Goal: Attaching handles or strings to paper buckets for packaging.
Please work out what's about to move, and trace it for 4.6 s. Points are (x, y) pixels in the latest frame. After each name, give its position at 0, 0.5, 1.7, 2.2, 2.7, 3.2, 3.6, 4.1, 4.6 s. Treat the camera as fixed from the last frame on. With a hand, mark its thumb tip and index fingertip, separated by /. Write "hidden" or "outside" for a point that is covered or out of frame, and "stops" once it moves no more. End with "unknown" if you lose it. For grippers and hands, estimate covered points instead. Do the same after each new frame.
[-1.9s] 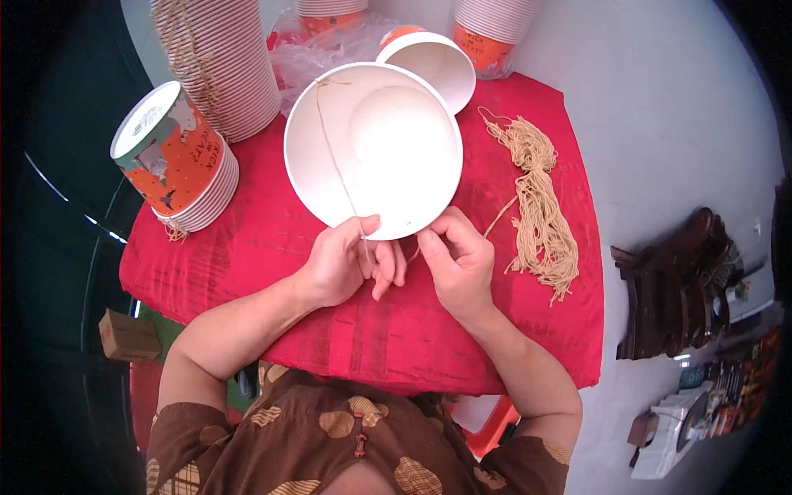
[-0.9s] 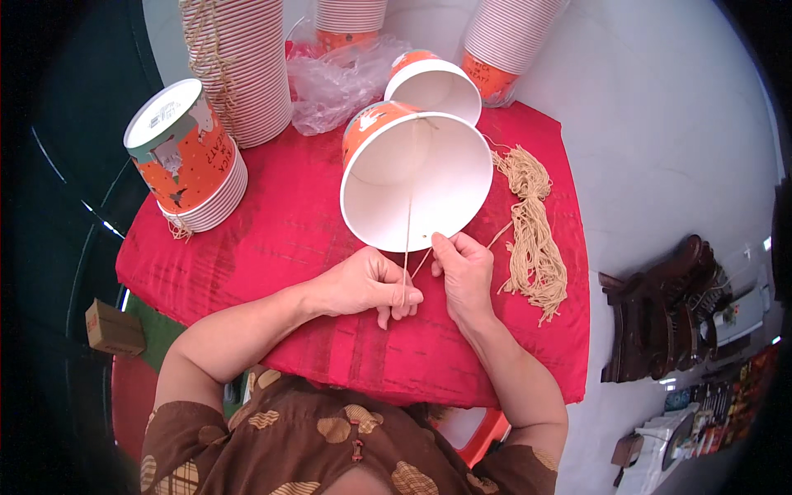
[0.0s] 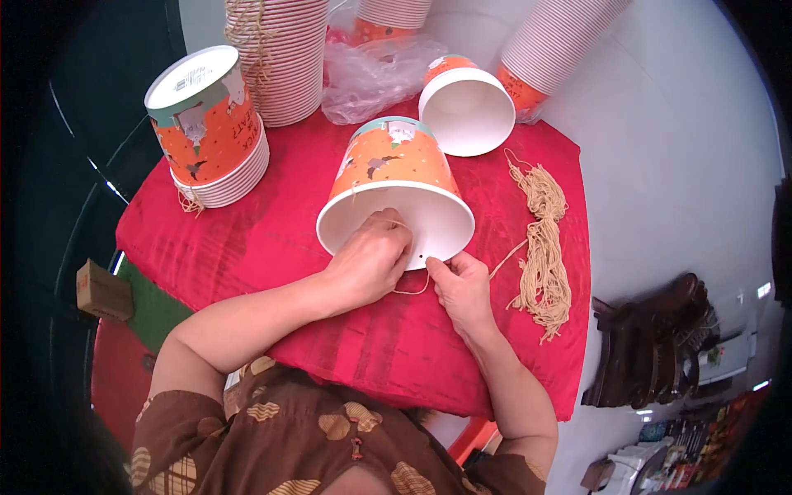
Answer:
orange printed paper bucket: (395, 189) (379, 187) (427, 176) (427, 175) (429, 174) (427, 176) (428, 183) (433, 190) (432, 191)
tan twine string: (407, 230) (402, 242) (385, 262) (390, 261) (393, 260) (393, 258) (397, 261) (400, 267) (401, 267)
left hand: (402, 255)/(399, 252) (405, 267)/(410, 246) (417, 256)/(418, 243) (418, 261)/(414, 254) (417, 255)/(416, 254) (409, 245)/(406, 235) (408, 256)/(399, 251) (408, 265)/(401, 264) (407, 266)/(403, 265)
right hand: (427, 255)/(424, 257) (425, 259)/(427, 260) (437, 264)/(436, 268) (429, 268)/(430, 268) (434, 264)/(432, 266) (440, 264)/(444, 266) (450, 267)/(456, 271) (448, 266)/(455, 272) unknown

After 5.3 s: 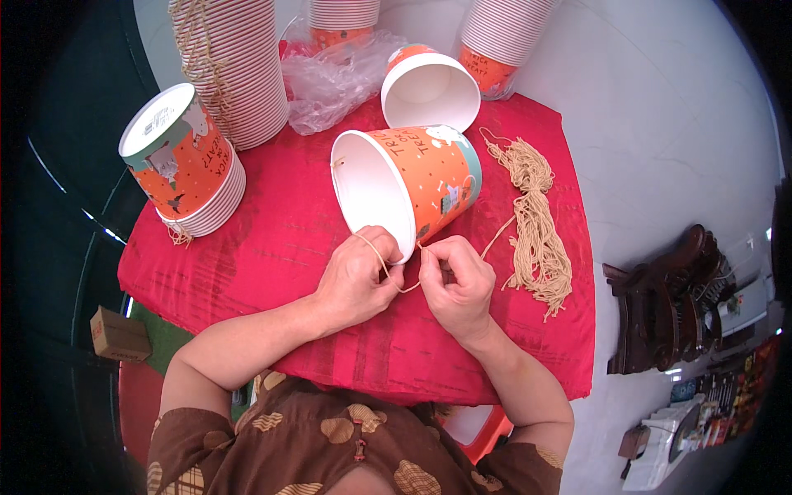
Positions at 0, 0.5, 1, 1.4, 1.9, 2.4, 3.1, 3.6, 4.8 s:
orange printed paper bucket: (405, 184) (405, 188) (386, 190) (370, 186) (349, 199) (355, 198) (366, 196) (381, 191) (397, 194)
tan twine string: (384, 265) (388, 264) (392, 261) (386, 244) (386, 240) (387, 237) (387, 229) (373, 222) (410, 262)
left hand: (392, 265)/(388, 263) (402, 271)/(397, 265) (402, 268)/(405, 259) (386, 249)/(394, 229) (393, 251)/(390, 242) (393, 251)/(386, 250) (386, 255)/(380, 250) (391, 258)/(387, 252) (398, 266)/(398, 262)
right hand: (425, 256)/(432, 258) (422, 257)/(431, 255) (436, 245)/(449, 259) (424, 244)/(425, 262) (410, 250)/(405, 258) (421, 251)/(424, 258) (409, 266)/(408, 261) (424, 253)/(427, 251) (423, 252)/(416, 260)

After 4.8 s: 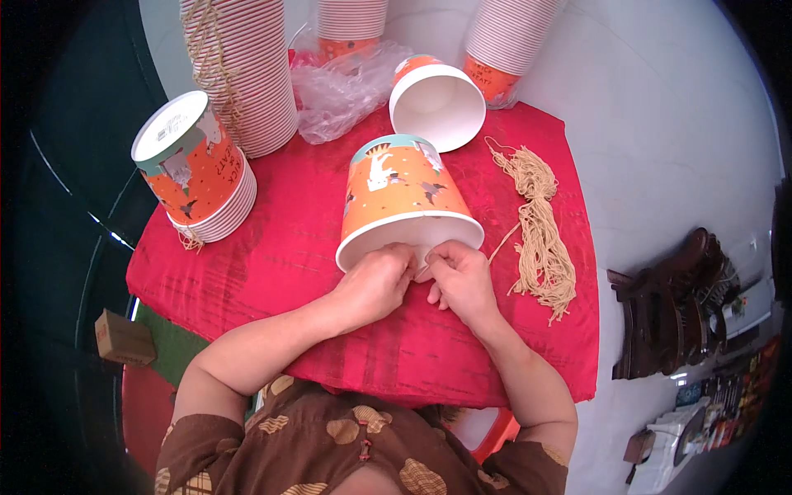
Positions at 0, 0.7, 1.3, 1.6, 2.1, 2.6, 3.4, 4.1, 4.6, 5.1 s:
orange printed paper bucket: (406, 202) (387, 204) (390, 202) (386, 201) (382, 201) (377, 201) stops
tan twine string: (418, 269) (389, 269) (402, 269) (403, 267) (402, 267) (399, 262) (393, 261) (393, 263) (389, 271) (367, 315)
right hand: (431, 259)/(425, 267) (404, 302)/(397, 294) (433, 260)/(435, 260) (430, 260)/(430, 258) (421, 269)/(423, 263) (423, 270)/(424, 264) (415, 279)/(420, 281) (411, 276)/(410, 265) (404, 290)/(405, 287) (417, 280)/(415, 280)

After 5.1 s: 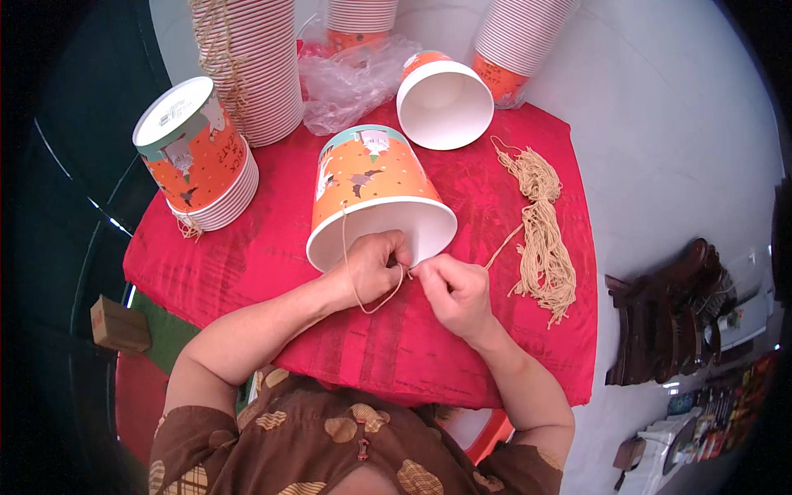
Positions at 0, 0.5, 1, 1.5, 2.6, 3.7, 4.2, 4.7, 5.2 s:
tan twine string: (366, 311) (365, 308) (366, 305) (367, 300) (363, 306) (380, 287) (381, 286) (370, 293) (356, 297)
left hand: (401, 270)/(400, 266) (404, 267)/(400, 266) (404, 264)/(402, 262) (403, 257)/(401, 258) (401, 269)/(407, 260) (391, 270)/(399, 256) (382, 266)/(385, 253) (396, 260)/(394, 251) (400, 262)/(391, 254)
right hand: (419, 277)/(417, 277) (417, 277)/(423, 264) (415, 268)/(423, 266) (415, 274)/(422, 272) (424, 262)/(426, 258) (421, 259)/(419, 252) (421, 258)/(419, 250) (423, 255)/(419, 242) (417, 256)/(413, 251)

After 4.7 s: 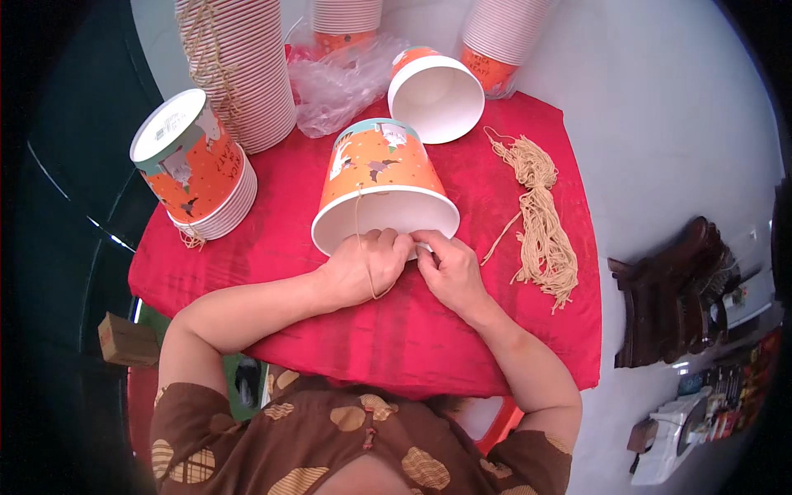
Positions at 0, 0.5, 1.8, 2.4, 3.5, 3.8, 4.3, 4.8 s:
orange printed paper bucket: (384, 188) (379, 190) (361, 189) (367, 185) stops
tan twine string: (372, 290) (359, 294) (351, 298) (353, 287) (368, 283) (375, 282) (376, 282) (377, 275)
left hand: (395, 255)/(394, 246) (400, 257)/(391, 250) (375, 261)/(373, 258) (400, 254)/(397, 253) (394, 259)/(395, 250) (397, 259)/(396, 248) stops
right hand: (422, 249)/(417, 236) (416, 250)/(412, 245) (421, 254)/(423, 244) (419, 256)/(420, 243) (411, 260)/(414, 259) (412, 256)/(413, 258) (415, 271)/(420, 253) (415, 273)/(417, 267)

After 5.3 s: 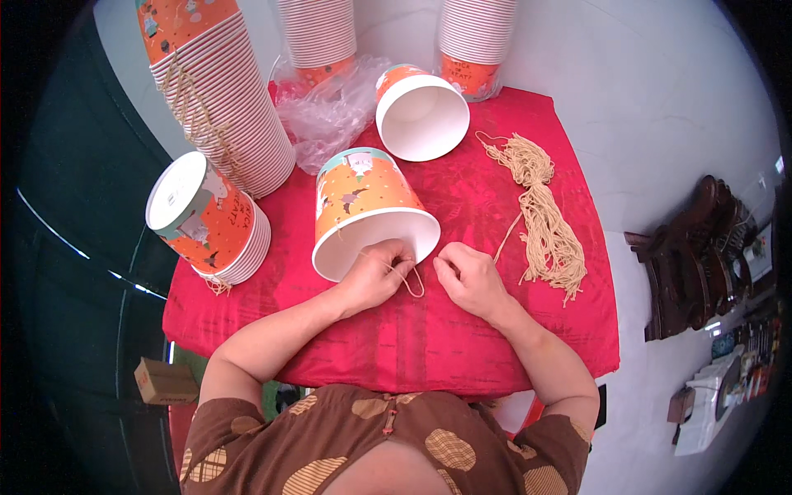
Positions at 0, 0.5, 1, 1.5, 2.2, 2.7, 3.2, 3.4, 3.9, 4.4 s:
tan twine string: (408, 288) (408, 282) (401, 270) (397, 268) (397, 267) (399, 268) (398, 269) (397, 270) (397, 271) (400, 277)
right hand: (439, 268)/(444, 268) (425, 268)/(429, 260) (434, 261)/(432, 250) (420, 261)/(424, 254) (424, 259)/(426, 258) (422, 260)/(425, 258) stops

